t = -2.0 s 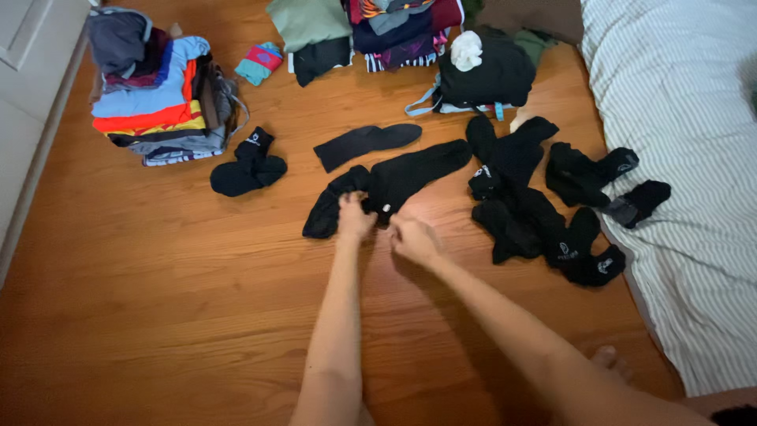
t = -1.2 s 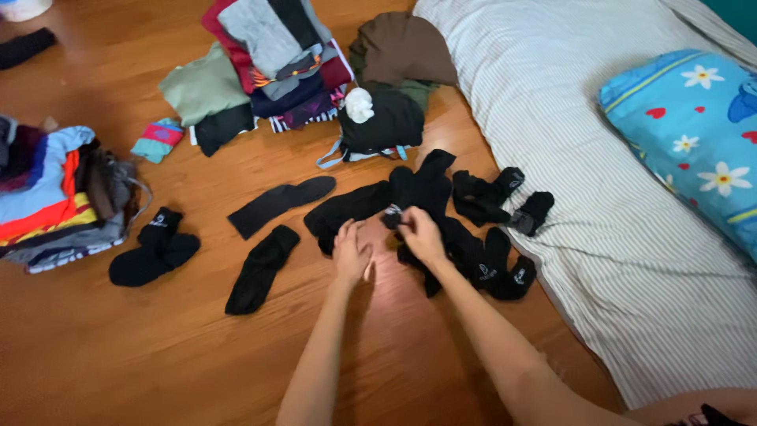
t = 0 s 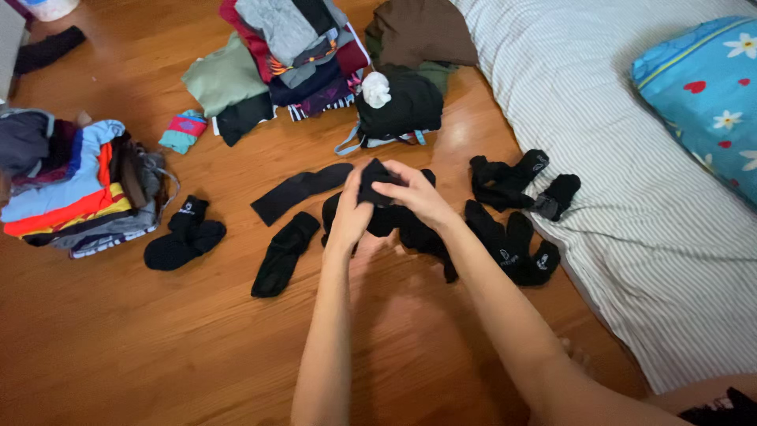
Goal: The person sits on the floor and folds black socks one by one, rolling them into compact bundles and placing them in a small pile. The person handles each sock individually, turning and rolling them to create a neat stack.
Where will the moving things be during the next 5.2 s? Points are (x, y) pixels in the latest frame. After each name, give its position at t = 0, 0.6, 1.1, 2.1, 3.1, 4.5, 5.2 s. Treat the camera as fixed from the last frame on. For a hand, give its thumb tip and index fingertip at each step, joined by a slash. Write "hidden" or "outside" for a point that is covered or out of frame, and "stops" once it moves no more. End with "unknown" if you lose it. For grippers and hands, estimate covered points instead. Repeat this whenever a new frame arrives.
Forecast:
long black sock: (380, 187) (362, 203) (358, 208) (359, 217) (359, 217) (355, 215) (348, 221)
left hand: (371, 193)/(370, 157) (361, 201)/(361, 198) (338, 197)/(347, 195) (350, 215)/(348, 220) (354, 221)/(355, 212) (358, 221)/(350, 210) (354, 225)/(351, 219)
right hand: (376, 184)/(371, 172) (372, 200)/(366, 189) (377, 201)/(374, 201) (368, 215)/(368, 211) (373, 207)/(371, 193) (369, 215)/(366, 193) (365, 220)/(359, 205)

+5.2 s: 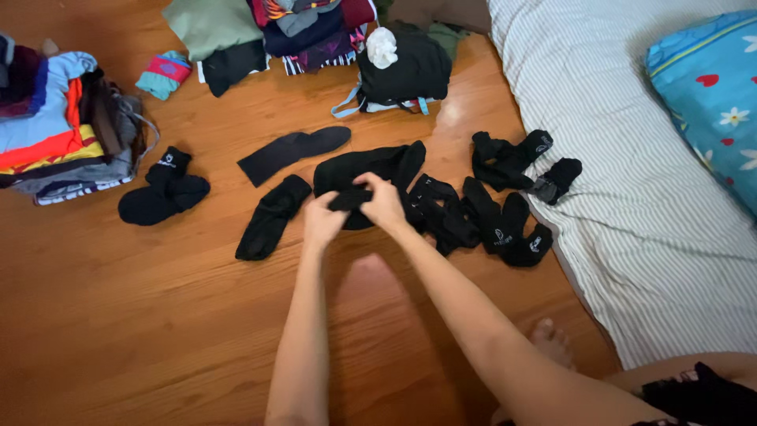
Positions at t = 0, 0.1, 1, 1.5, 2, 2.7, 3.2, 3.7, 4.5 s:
long black sock: (350, 201) (358, 203) (348, 223) (342, 206) (330, 204) (331, 223) (300, 222) stops
black ankle sock with white logo: hidden hidden hidden hidden hidden hidden (417, 199) (360, 218) (371, 201)
black crew sock: (444, 214) (444, 214) (444, 214) (444, 214) (444, 214) (444, 214) (444, 224) (460, 194) (458, 194)
left hand: (351, 204)/(347, 197) (360, 212)/(360, 202) (335, 184)/(349, 188) (308, 193)/(310, 193) (247, 211)/(248, 212) (274, 230)/(249, 218) (414, 234)/(409, 206) (353, 207)/(359, 199) (369, 193)/(365, 190)
right hand: (362, 201)/(357, 184) (370, 197)/(366, 181) (367, 204)/(348, 207) (369, 191)/(369, 191) (401, 174)/(401, 176) (402, 173)/(395, 179) (438, 209)/(441, 195) (470, 178)/(480, 169) (376, 197)/(375, 196)

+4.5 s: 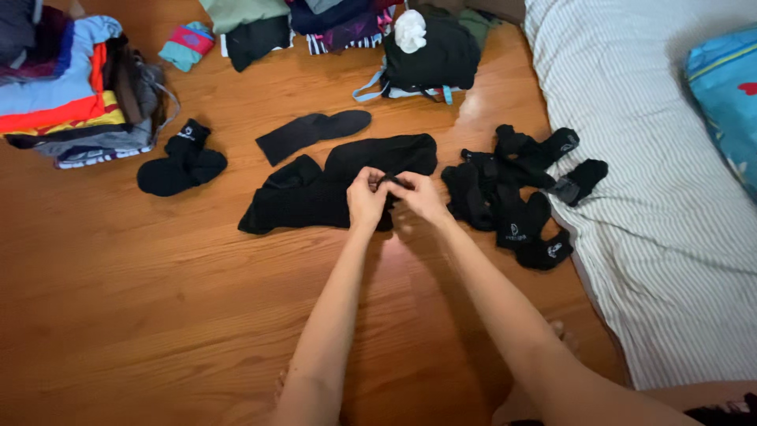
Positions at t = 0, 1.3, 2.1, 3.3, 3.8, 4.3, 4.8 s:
black ankle sock with white logo: (387, 189) (391, 184) (394, 177) (402, 179) (397, 192) (457, 200) (444, 213)
left hand: (385, 182)/(381, 178) (375, 185)/(367, 184) (380, 185)/(381, 176) (338, 164)/(346, 165) (336, 175)/(331, 180) (423, 200)/(430, 196) (526, 249)/(533, 244)
right hand: (391, 185)/(391, 185) (406, 179)/(406, 166) (394, 180)/(391, 160) (435, 170)/(428, 175) (435, 177)/(444, 179) (458, 187)/(456, 188) (545, 185)/(537, 189)

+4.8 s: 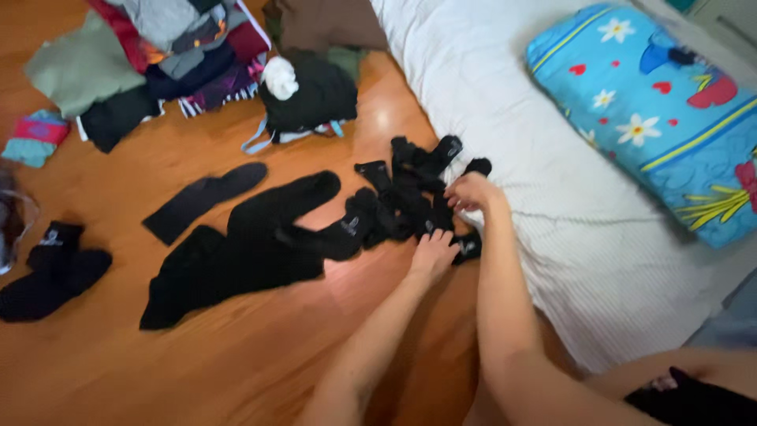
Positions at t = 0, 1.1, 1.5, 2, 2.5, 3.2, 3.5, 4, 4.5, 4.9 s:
black ankle sock with white logo: (464, 247) (307, 262) (259, 260) (296, 254) (281, 257) (297, 263) (310, 257) (309, 238) (296, 230) (272, 236)
left hand: (452, 254)/(457, 248) (307, 228)/(294, 232) (208, 245)/(215, 256) (277, 235)/(283, 238) (269, 227)/(267, 235) (312, 247)/(303, 216) (299, 220)/(300, 216) (334, 251)/(309, 206) (314, 219)/(301, 218) (247, 220)/(260, 217)
right hand: (452, 192)/(447, 196) (301, 207)/(303, 210) (286, 214)/(284, 223) (306, 206)/(300, 216) (297, 213)/(288, 219) (318, 219)/(309, 213) (315, 215)/(304, 212) (325, 197)/(312, 198) (311, 204)/(307, 201) (303, 208)/(295, 204)

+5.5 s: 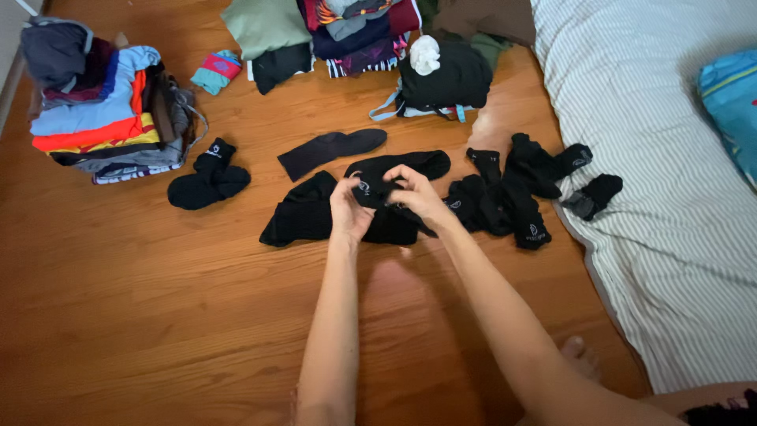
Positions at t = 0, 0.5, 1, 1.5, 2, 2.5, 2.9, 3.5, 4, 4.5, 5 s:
black ankle sock with white logo: (450, 207) (450, 207) (450, 207) (450, 207) (450, 207) (450, 207) (450, 207) (450, 207) (450, 207) (423, 208) (433, 220)
black ankle sock with white logo: (376, 193) (374, 208) (377, 204) (374, 194) (370, 191) (372, 196) (371, 213) (347, 184) (367, 177) (470, 176) (443, 228)
left hand: (355, 179)/(360, 174) (365, 197)/(360, 199) (362, 195)/(356, 197) (371, 193)/(362, 192) (365, 196)/(355, 200) (353, 177)/(365, 179) (348, 184)/(361, 192) (287, 172)/(294, 175) (296, 165)/(304, 166) (385, 190)/(383, 187) (425, 202)/(423, 198)
right hand: (391, 195)/(388, 180) (379, 195)/(379, 191) (385, 198)/(378, 186) (381, 190)/(377, 174) (373, 191)/(372, 174) (383, 193)/(374, 182) (370, 201)/(359, 204) (384, 169)/(379, 179) (425, 160)/(429, 166) (482, 157)/(478, 159) (443, 214)/(433, 204)

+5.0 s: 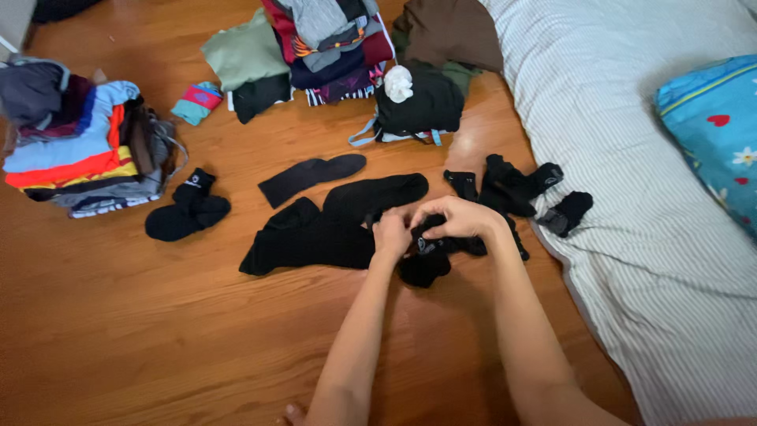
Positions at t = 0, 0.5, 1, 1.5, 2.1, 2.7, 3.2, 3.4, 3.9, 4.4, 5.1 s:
black ankle sock with white logo: (408, 243) (400, 229) (397, 207) (341, 229) (386, 200) (331, 229) (332, 220) (238, 190) (256, 210) stops
black ankle sock with white logo: (426, 251) (409, 223) (403, 198) (337, 226) (382, 199) (327, 229) (333, 219) (239, 189) (256, 210) stops
black crew sock: (466, 195) (466, 195) (466, 195) (466, 195) (466, 195) (466, 195) (466, 195) (466, 195) (466, 195) (471, 210) (422, 208)
left hand: (410, 226)/(408, 222) (391, 180)/(397, 179) (395, 198)/(388, 189) (316, 200)/(302, 189) (359, 194)/(351, 189) (314, 223)/(310, 218) (315, 204)/(329, 220) (262, 201)/(266, 205) (373, 231)/(353, 214) (413, 227)/(407, 209) (366, 205)/(364, 210)
right hand: (426, 237)/(415, 227) (412, 209)/(410, 197) (408, 194)/(410, 173) (353, 227)/(350, 205) (385, 182)/(395, 176) (337, 237)/(327, 220) (333, 236)/(326, 219) (327, 250)/(314, 231) (396, 227)/(391, 211) (478, 194)/(480, 198) (473, 162)/(467, 174)

